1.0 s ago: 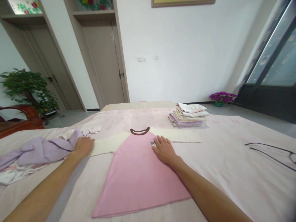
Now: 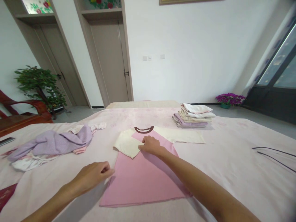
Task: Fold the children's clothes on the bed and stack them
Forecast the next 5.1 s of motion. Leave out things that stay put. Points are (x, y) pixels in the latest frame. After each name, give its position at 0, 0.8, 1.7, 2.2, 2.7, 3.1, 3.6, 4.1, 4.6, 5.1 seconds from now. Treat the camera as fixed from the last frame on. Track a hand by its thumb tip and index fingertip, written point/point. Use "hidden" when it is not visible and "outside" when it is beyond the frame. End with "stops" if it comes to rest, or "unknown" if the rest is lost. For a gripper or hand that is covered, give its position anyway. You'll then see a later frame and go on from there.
pink shirt with cream sleeves: (146, 163) (152, 162) (153, 157) (153, 155) (153, 156) (154, 159) (154, 159) (155, 160) (156, 163) (156, 164)
left hand: (113, 170)/(106, 175) (131, 182)/(132, 184) (134, 133)/(131, 129) (131, 133)/(133, 130) (137, 134)/(138, 130) (140, 138)/(138, 132) (139, 138)/(138, 132) (139, 138)/(137, 131) (150, 155)/(149, 143) (150, 158)/(151, 147)
right hand: (140, 146)/(143, 144) (153, 112)/(152, 110) (140, 173)/(138, 172) (145, 173)/(142, 173) (139, 178)/(140, 176) (145, 193)/(138, 192) (147, 197)/(145, 196) (149, 201)/(146, 202) (163, 144)/(157, 143) (199, 136)/(203, 134)

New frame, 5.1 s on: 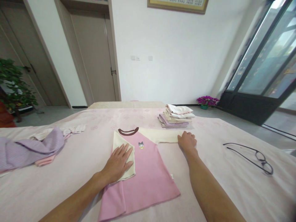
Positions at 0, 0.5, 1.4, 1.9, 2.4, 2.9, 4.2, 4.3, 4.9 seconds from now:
pink shirt with cream sleeves: (140, 166) (140, 167) (139, 167) (132, 167) (132, 167) (132, 163) (132, 162) (133, 162) (131, 166)
left hand: (132, 162)/(133, 149) (134, 147)/(136, 140) (117, 134)/(120, 131) (112, 131)/(114, 128) (114, 130)/(118, 128) (139, 167)/(147, 167) (146, 171)/(148, 175) (143, 167)/(147, 168) (125, 152)/(130, 151)
right hand: (180, 135)/(184, 134) (162, 129)/(162, 126) (155, 162)/(152, 154) (144, 172)/(137, 163) (141, 150)/(137, 148) (143, 136)/(141, 140) (144, 131)/(143, 128) (145, 132)/(143, 129) (144, 150)/(140, 147)

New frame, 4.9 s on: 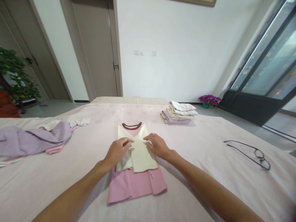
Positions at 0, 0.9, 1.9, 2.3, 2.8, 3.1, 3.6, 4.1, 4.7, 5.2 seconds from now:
pink shirt with cream sleeves: (136, 157) (136, 157) (135, 157) (135, 157) (135, 156) (134, 152) (133, 145) stops
left hand: (131, 144)/(135, 144) (119, 172)/(121, 173) (125, 177)/(125, 177) (112, 170)/(118, 172) (115, 174)/(122, 173) (117, 162)/(117, 166) (117, 150)/(114, 156) (115, 147)/(113, 151) (114, 151)/(120, 147) (115, 157)/(121, 147)
right hand: (148, 143)/(144, 140) (151, 160)/(146, 159) (150, 174)/(147, 173) (162, 167)/(153, 168) (156, 172)/(148, 171) (153, 156)/(151, 159) (150, 146)/(149, 141) (152, 143)/(149, 138) (155, 148)/(148, 144) (153, 156)/(147, 144)

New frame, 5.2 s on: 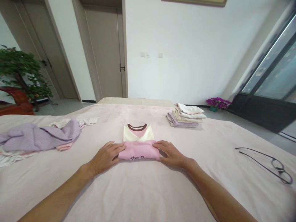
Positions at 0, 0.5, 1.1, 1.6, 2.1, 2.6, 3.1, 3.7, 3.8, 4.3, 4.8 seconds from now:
pink shirt with cream sleeves: (139, 145) (139, 139) (139, 146) (139, 135) (138, 135) (140, 128) (139, 141) (137, 140) (136, 141) (138, 135) (138, 143)
left hand: (121, 158)/(127, 148) (122, 145)/(124, 147) (122, 156)/(125, 153) (130, 132)/(126, 137) (129, 133)/(125, 133) (126, 129)/(125, 126) (123, 140)/(126, 137) (126, 147)/(130, 145) (127, 146)/(130, 143) (117, 126)/(127, 124) (129, 133)/(131, 129)
right hand: (159, 159)/(153, 146) (156, 146)/(151, 141) (156, 146)/(153, 148) (152, 132)/(152, 135) (151, 133)/(153, 135) (155, 130)/(153, 125) (157, 136)/(152, 135) (141, 150)/(139, 135) (138, 152)/(136, 137) (145, 128)/(143, 129) (142, 137)/(137, 136)

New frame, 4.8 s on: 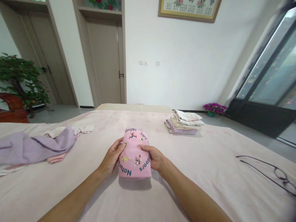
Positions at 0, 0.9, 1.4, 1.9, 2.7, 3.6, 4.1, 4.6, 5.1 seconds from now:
pink shirt with cream sleeves: (135, 154) (192, 110) (190, 113) (187, 115) stops
lavender ribbed pants: (35, 147) (35, 147) (35, 147) (35, 147) (35, 147) (9, 147) (19, 141) (91, 151) (91, 150)
left hand: (126, 143)/(128, 138) (125, 148)/(123, 143) (126, 149)/(123, 143) (126, 150)/(125, 144) (126, 150)/(127, 146) (73, 144)/(66, 136) (81, 130)/(81, 126) (109, 156)/(110, 147) (109, 156)/(110, 148)
right hand: (139, 146)/(134, 145) (191, 110)/(191, 106) (190, 114)/(191, 111) unknown

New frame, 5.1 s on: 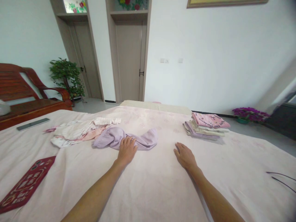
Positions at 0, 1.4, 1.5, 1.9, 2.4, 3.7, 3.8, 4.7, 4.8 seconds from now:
lavender ribbed pants: (125, 139) (125, 139) (125, 139) (125, 138) (138, 137) (171, 154) (171, 154) (174, 159) (174, 159)
left hand: (136, 146)/(136, 140) (136, 147)/(137, 141) (135, 147)/(137, 141) (125, 140)/(121, 134) (133, 143)/(131, 137) (146, 141)/(141, 135) unknown
right hand: (176, 150)/(175, 145) (178, 151)/(177, 145) (178, 151)/(177, 145) (178, 151)/(177, 146) (179, 151)/(177, 146) (202, 165)/(197, 152) (191, 162)/(189, 147) (205, 158)/(199, 154) (206, 162)/(199, 154)

